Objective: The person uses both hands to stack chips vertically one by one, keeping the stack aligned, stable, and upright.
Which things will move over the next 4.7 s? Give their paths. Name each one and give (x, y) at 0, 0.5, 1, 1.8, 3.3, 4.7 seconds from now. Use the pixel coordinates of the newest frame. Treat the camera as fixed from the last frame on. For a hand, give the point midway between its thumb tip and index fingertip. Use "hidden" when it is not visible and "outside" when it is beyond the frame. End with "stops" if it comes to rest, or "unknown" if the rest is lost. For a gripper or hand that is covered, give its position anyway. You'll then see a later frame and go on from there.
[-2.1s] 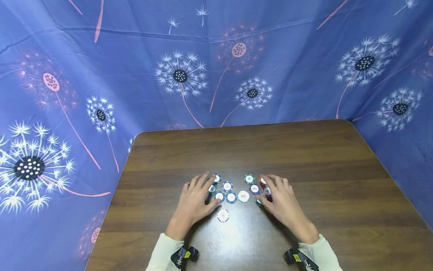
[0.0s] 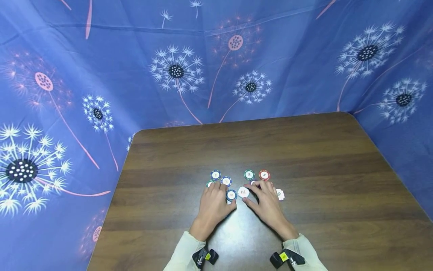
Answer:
blue poker chip: (231, 195) (236, 193) (242, 193) (243, 193) (243, 193) hidden
purple poker chip: (227, 181) (227, 181) (227, 181) hidden (226, 187) (243, 193)
left hand: (234, 197) (239, 195) (246, 194) (240, 189) (230, 188) (247, 194)

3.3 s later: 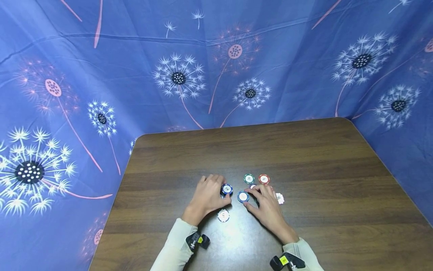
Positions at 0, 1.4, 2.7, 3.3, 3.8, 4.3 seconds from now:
purple poker chip: (227, 190) (243, 196) stops
green poker chip: (210, 188) (210, 188) (212, 190) (212, 190) (231, 193) (240, 196)
left hand: (231, 191) (247, 197) (215, 191) (215, 193) (235, 196) (244, 198)

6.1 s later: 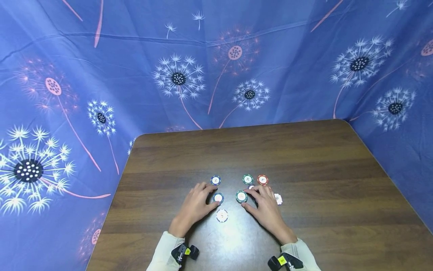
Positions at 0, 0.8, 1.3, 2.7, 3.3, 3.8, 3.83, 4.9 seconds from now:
blue poker chip: (219, 198) (222, 200) (228, 197) (243, 196) stops
left hand: (222, 197) (226, 201) (234, 199) (248, 198) (245, 198) (233, 215) (232, 215) (229, 217)

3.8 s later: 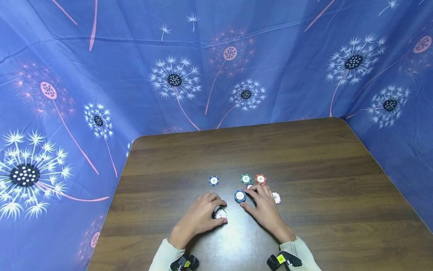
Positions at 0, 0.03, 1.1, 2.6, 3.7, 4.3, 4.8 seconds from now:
white poker chip: (221, 215) (221, 215) (223, 214) (240, 196) stops
left hand: (231, 214) (230, 215) (227, 217) (245, 197) (220, 182) stops

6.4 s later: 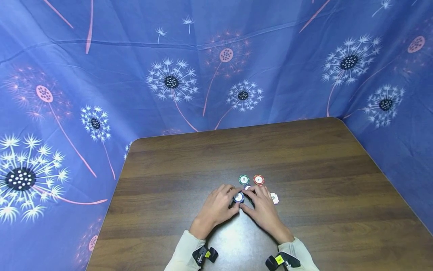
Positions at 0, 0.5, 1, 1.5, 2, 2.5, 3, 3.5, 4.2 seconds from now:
right hand: (246, 200) (245, 200) (247, 199) (248, 198) (261, 181) (263, 178) (263, 180) stops

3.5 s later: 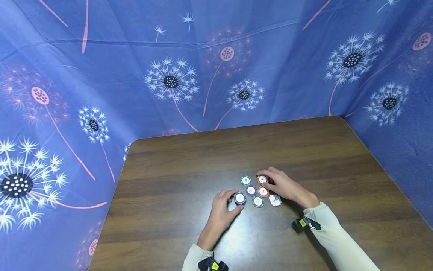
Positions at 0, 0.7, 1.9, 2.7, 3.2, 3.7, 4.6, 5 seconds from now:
red poker chip: (262, 179) (260, 181) (240, 198) stops
white poker chip: (275, 200) (275, 200) (275, 200) (275, 200) (275, 200) (274, 199) (272, 199) (264, 194)
right hand: (265, 181) (263, 184) (241, 200) (248, 195) (271, 194) (279, 201) (276, 201) (267, 198)

